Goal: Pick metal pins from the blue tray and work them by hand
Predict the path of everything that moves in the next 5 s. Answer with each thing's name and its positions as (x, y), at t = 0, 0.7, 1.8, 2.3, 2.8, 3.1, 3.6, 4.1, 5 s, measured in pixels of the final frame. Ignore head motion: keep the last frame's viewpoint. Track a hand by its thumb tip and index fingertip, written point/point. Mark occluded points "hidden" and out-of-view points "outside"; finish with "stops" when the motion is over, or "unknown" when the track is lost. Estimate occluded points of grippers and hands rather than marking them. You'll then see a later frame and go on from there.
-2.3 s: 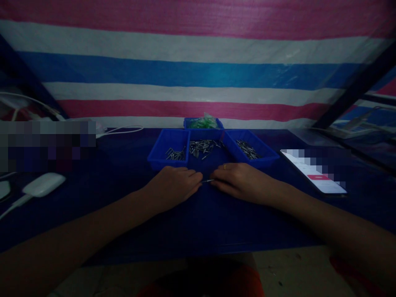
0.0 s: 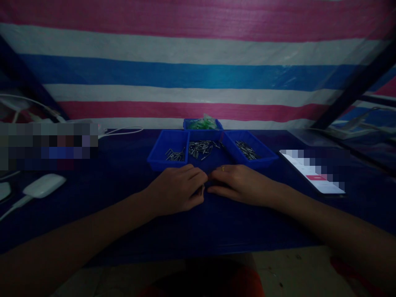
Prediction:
left hand: (202, 188)/(202, 185) (201, 184)/(196, 185) (200, 181)/(194, 183) (202, 181)/(195, 182) (198, 181)/(196, 181) (202, 183)/(202, 176) (203, 184)/(204, 179) (204, 189)/(210, 185) (203, 186)/(196, 185)
right hand: (210, 191)/(213, 188) (212, 182)/(217, 186) (214, 181)/(212, 182) (214, 179)/(214, 180) (215, 179)/(216, 181) (213, 180)/(215, 183) (213, 180)/(213, 184) (212, 185)/(211, 187) (212, 184)/(215, 187)

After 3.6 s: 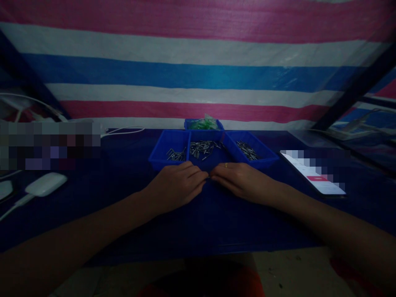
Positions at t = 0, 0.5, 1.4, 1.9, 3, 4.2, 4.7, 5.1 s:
left hand: (204, 184)/(206, 179) (206, 189)/(211, 185) (204, 186)/(197, 185) (200, 182)/(196, 182) stops

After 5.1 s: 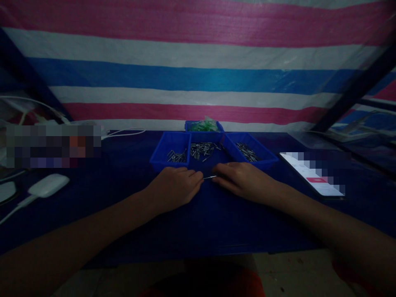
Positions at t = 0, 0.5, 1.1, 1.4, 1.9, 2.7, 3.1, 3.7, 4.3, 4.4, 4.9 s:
left hand: (201, 182)/(195, 184) (201, 182)/(195, 184) (203, 182)/(197, 182) (205, 185)/(203, 181) (206, 187)/(209, 183) (202, 186)/(196, 186) (202, 185)/(199, 185) (204, 184)/(200, 184) (209, 182)/(207, 180) (210, 183)/(210, 179) (207, 188)/(210, 185)
right hand: (215, 180)/(214, 178) (216, 179)/(219, 183) (215, 181)/(217, 184) (213, 185)/(214, 187) (212, 186)/(213, 188) (216, 182)/(218, 184) (217, 182)/(218, 183) (216, 178)/(216, 177) (219, 182)/(221, 184) (218, 183)/(221, 184) (216, 187)/(217, 184)

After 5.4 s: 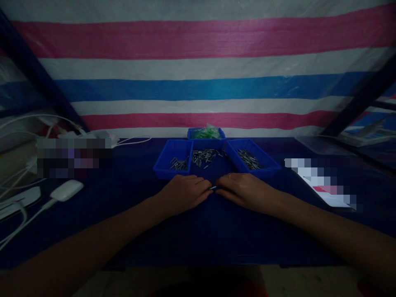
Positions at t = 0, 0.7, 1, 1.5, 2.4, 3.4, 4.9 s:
thin metal pin: (213, 188) (212, 187) (213, 188) (210, 186) (213, 209) hidden (218, 214)
left hand: (210, 192)/(206, 191) (206, 189)/(200, 191) (204, 189)/(201, 190) (206, 192)/(201, 191) (205, 210)/(205, 211) (214, 224)/(216, 223) (208, 217)/(210, 221)
right hand: (218, 192)/(218, 191) (220, 189)/(222, 191) (220, 191)/(221, 190) (215, 189)/(216, 187) (224, 213)/(221, 215) (220, 223)/(217, 228) (229, 216)/(226, 223)

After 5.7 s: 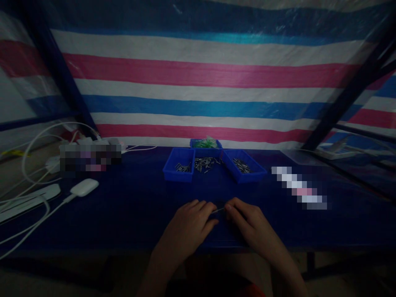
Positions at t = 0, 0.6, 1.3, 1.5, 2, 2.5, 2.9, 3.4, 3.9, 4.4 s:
left hand: (216, 221)/(214, 218) (217, 230)/(222, 212) (210, 212)/(211, 218) (211, 212)/(212, 218) (209, 212)/(211, 217) (208, 211)/(209, 214) (210, 210)/(210, 217) (210, 210)/(211, 209) stops

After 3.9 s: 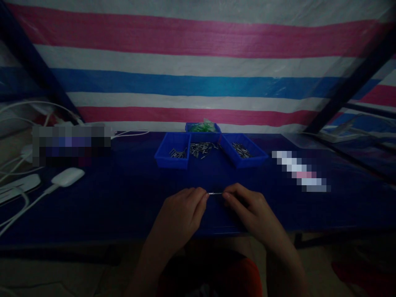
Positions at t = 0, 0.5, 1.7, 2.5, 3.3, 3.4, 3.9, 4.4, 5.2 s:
thin metal pin: (215, 194) (215, 195) (223, 177) hidden hidden hidden hidden hidden hidden
left hand: (205, 197)/(207, 201) (206, 198)/(208, 199) (204, 195)/(206, 190) (207, 200)/(207, 197) (208, 201)/(208, 198) (208, 202)/(208, 200) (209, 196)/(205, 195) (207, 184)/(200, 185) (202, 210)/(217, 205)
right hand: (225, 194)/(224, 202) (227, 194)/(227, 208) (229, 194)/(224, 188) (235, 183)/(244, 160) (239, 172)/(241, 153) (240, 172)/(241, 151) (210, 169)/(195, 161) (208, 168)/(207, 170) (204, 171)/(197, 161)

